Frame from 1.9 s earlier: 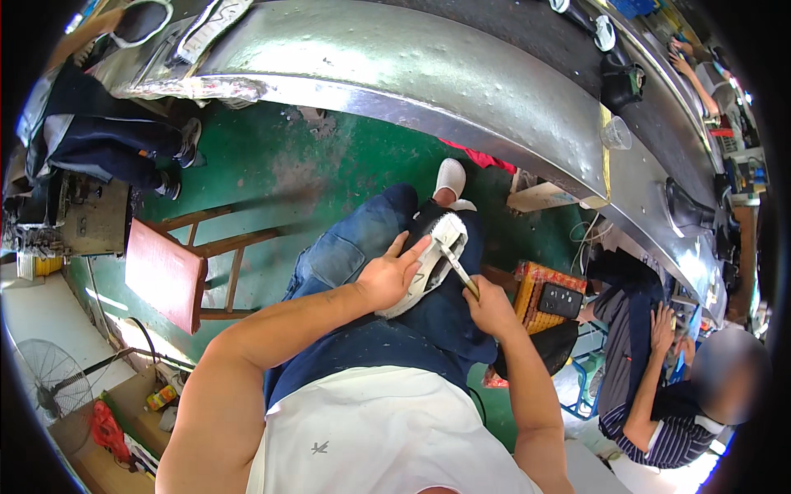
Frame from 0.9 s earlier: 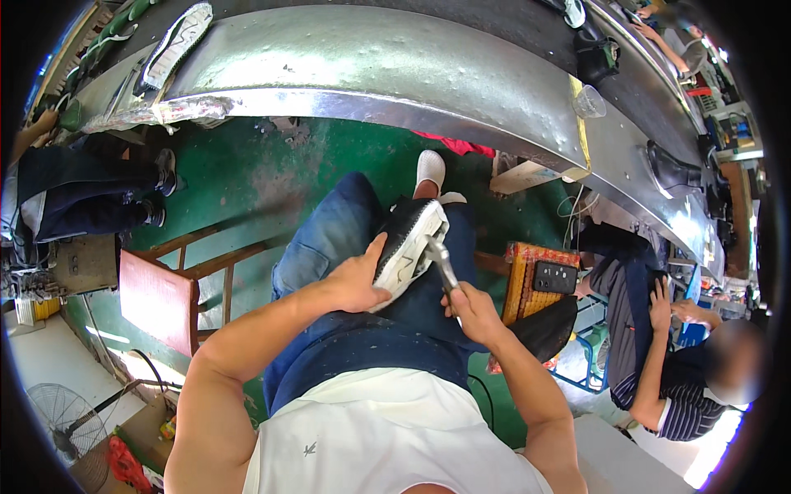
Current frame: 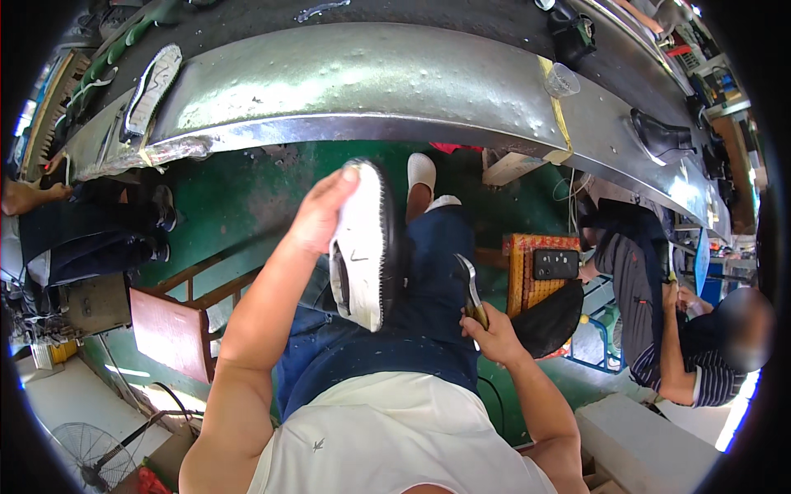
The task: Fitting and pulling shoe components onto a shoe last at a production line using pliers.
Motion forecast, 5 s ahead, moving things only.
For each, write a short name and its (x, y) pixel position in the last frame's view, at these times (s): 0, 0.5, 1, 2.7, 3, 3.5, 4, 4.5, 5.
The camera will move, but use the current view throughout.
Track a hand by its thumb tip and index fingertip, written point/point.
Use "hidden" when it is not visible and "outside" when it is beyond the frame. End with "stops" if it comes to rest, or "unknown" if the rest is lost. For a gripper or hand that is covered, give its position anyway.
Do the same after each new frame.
metal lasting pliers: (472, 291) (421, 189) (407, 183) (435, 293) (473, 239) (475, 283) (448, 285) (452, 282) (449, 277)
black ankle boot with chain trim: (367, 245) (350, 123) (308, 103) (375, 195) (390, 206) (423, 257) (422, 265) stops
left hand: (348, 167)/(371, 177) (299, 4)/(346, 37) (318, 39)/(306, 56) (311, 120)/(371, 108) (340, 158)/(363, 143) (422, 276)/(414, 231) (404, 265)/(403, 249) (405, 276)/(403, 276) (405, 263)/(403, 244)
right hand: (462, 322)/(465, 314) (396, 178)/(383, 163) (404, 220)/(406, 199) (433, 260)/(396, 264) (421, 281)/(451, 245) (465, 313)/(464, 299) (450, 316)/(452, 310) (473, 312)/(481, 306) (474, 305)/(487, 295)

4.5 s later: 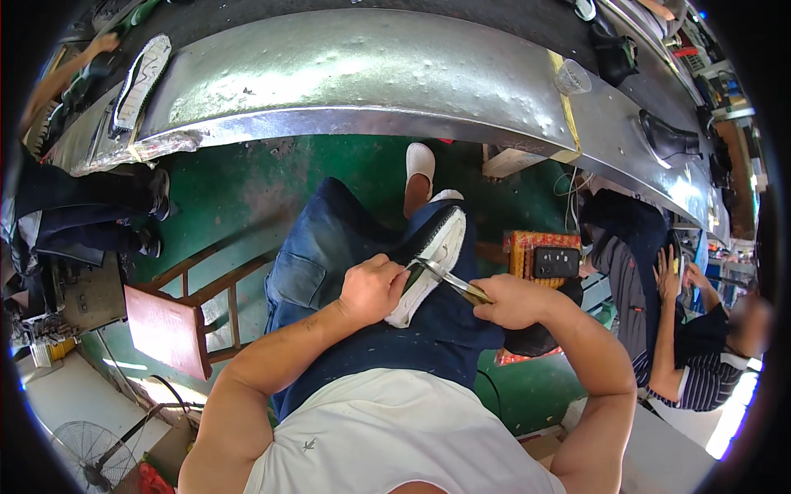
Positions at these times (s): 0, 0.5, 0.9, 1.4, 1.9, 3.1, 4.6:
metal lasting pliers: (452, 282) (449, 276) (447, 279) (456, 270) (465, 279) (438, 307) (437, 319)
left hand: (404, 275)/(402, 274) (403, 260)/(401, 239) (411, 282)/(400, 231) (420, 276)/(400, 225) (422, 269)/(437, 236) (428, 267)/(419, 224) (411, 300)/(398, 249)
right hand: (473, 313)/(481, 307) (474, 306)/(488, 295) (456, 287)/(457, 273) (469, 286)/(470, 261) (466, 300)/(461, 304) (456, 332)/(455, 310) (450, 334)/(461, 332)

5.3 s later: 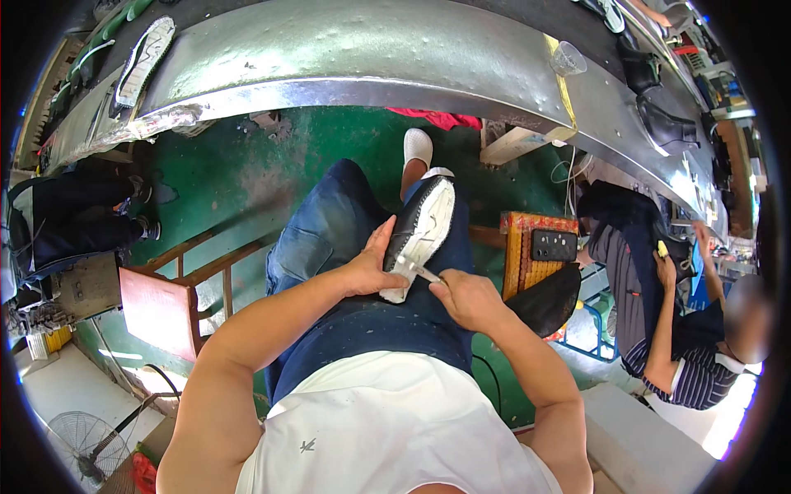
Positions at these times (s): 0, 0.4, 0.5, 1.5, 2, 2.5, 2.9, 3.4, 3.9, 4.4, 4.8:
metal lasting pliers: (426, 274) (435, 232) (434, 230) (448, 230) (464, 237) (462, 233) (456, 259) (445, 256) (438, 260) (431, 266) (437, 262)
left hand: (404, 285)/(391, 215) (401, 275)/(388, 211) (402, 275)/(390, 212) (410, 250)/(410, 217) (401, 234)/(403, 216) (408, 249)/(410, 216) (406, 229)/(410, 215) (403, 227)/(410, 215) (402, 224)/(412, 214) (402, 229)/(407, 214) (399, 239)/(396, 219)
right hand: (431, 284)/(444, 280) (446, 248)/(448, 253) (443, 245)/(450, 253) (453, 247)/(451, 255) (467, 245)/(455, 254) (465, 242)/(453, 253) (460, 288)/(462, 281) (449, 278)/(454, 272) (442, 283)/(441, 269) (445, 286)/(443, 272) (452, 274)/(465, 262)

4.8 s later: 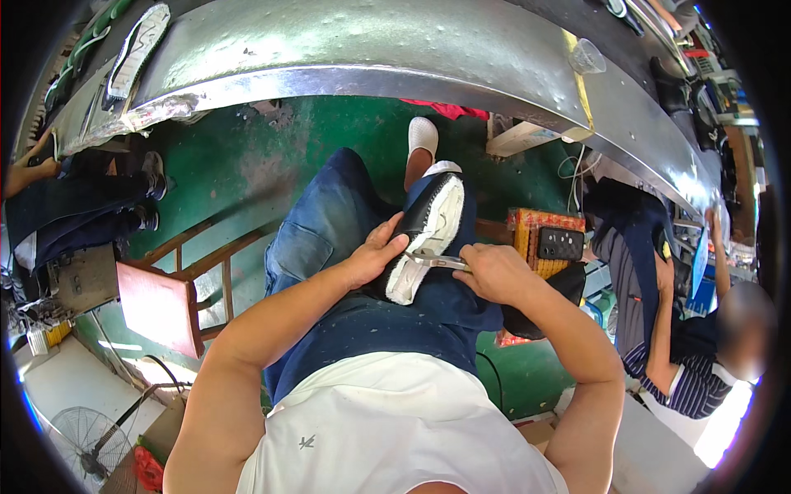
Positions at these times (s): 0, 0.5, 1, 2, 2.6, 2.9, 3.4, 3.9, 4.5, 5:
metal lasting pliers: (442, 262) (440, 264) (469, 278) (435, 275) (469, 261) (469, 263) (491, 209) (624, 119) (621, 123) (615, 115)
black ankle boot with chain trim: (423, 237) (416, 233) (429, 237) (422, 235) (417, 229) (366, 175) outside outside stops
left hand: (404, 237)/(401, 215) (408, 252)/(392, 211) (428, 261)/(401, 210) (405, 282)/(391, 221) (437, 218)/(410, 195) (361, 145)/(368, 125) outside outside outside outside
right hand: (458, 275)/(471, 263) (453, 266)/(454, 250) (482, 300)/(482, 288) (440, 292)/(451, 289) (475, 270)/(459, 278) (472, 269)/(457, 279) (494, 228)/(504, 218) (623, 128)/(634, 127) (618, 130)/(630, 125) (614, 125)/(626, 121)

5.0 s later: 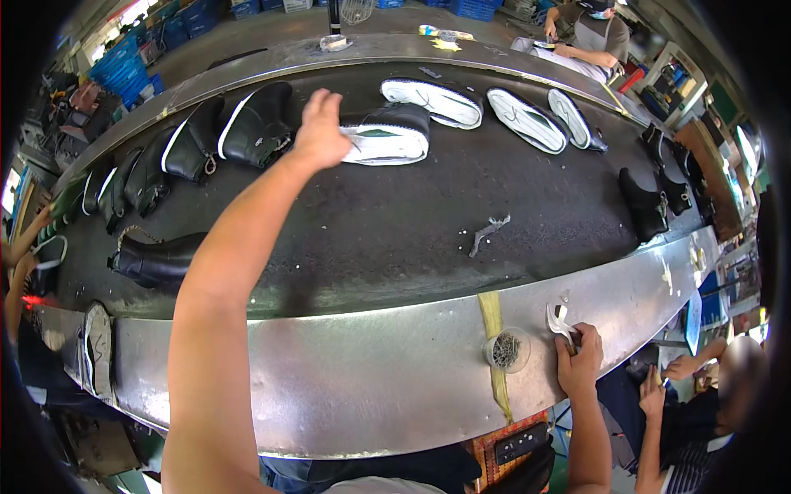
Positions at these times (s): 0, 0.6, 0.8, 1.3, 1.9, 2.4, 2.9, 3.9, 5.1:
metal lasting pliers: (564, 330) (563, 315) (560, 305) (487, 453) outside outside (315, 479) outside outside
black ankle boot with white insole: (381, 136) (317, 223) (289, 458) outside outside outside outside outside outside
left hand: (349, 133)/(344, 98) (305, 249)/(292, 226) outside/(264, 413) outside/(395, 486) outside/(302, 492) outside/(274, 469) (276, 483)/(264, 452) outside/(288, 459) outside/(280, 473)
right hand: (562, 343)/(578, 331) (560, 333)/(578, 320) (558, 323)/(575, 309) (470, 473)/(483, 459) outside outside outside/(323, 483) outside outside

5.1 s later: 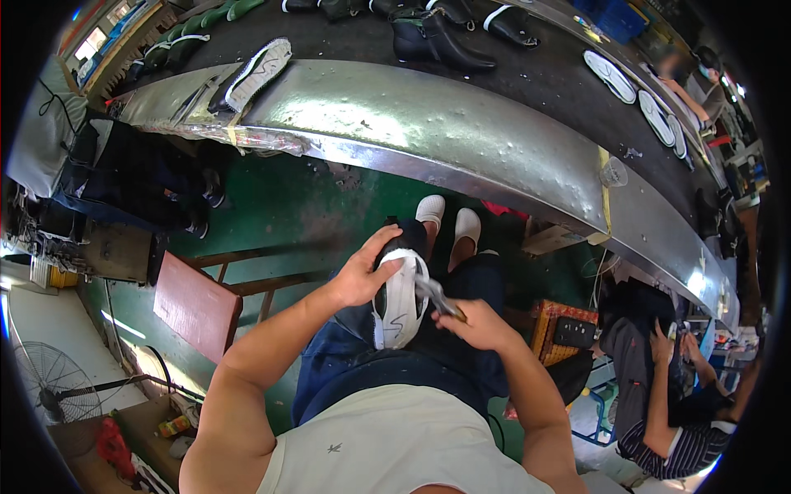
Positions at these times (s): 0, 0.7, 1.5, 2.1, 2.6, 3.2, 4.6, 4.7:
metal lasting pliers: (441, 301) (427, 264) (530, 297) (514, 340) (486, 332) (484, 335) (488, 311) (489, 312)
black ankle boot with white insole: (399, 294) (423, 311) (458, 300) (473, 314) (467, 309) (471, 310) (461, 308) (462, 306)
left hand: (399, 267)/(401, 234) (408, 350)/(408, 273) (414, 282)/(421, 259) (483, 321)/(475, 283) (454, 306)/(450, 293) (449, 323)/(449, 311) (456, 309)/(447, 276) (457, 309)/(449, 275)
right hand: (441, 323)/(437, 315) (424, 343)/(431, 268) (513, 318)/(499, 301) (505, 360)/(501, 350) (484, 351)/(478, 351) (491, 360)/(493, 330) (494, 324)/(498, 314) (482, 332)/(483, 337)

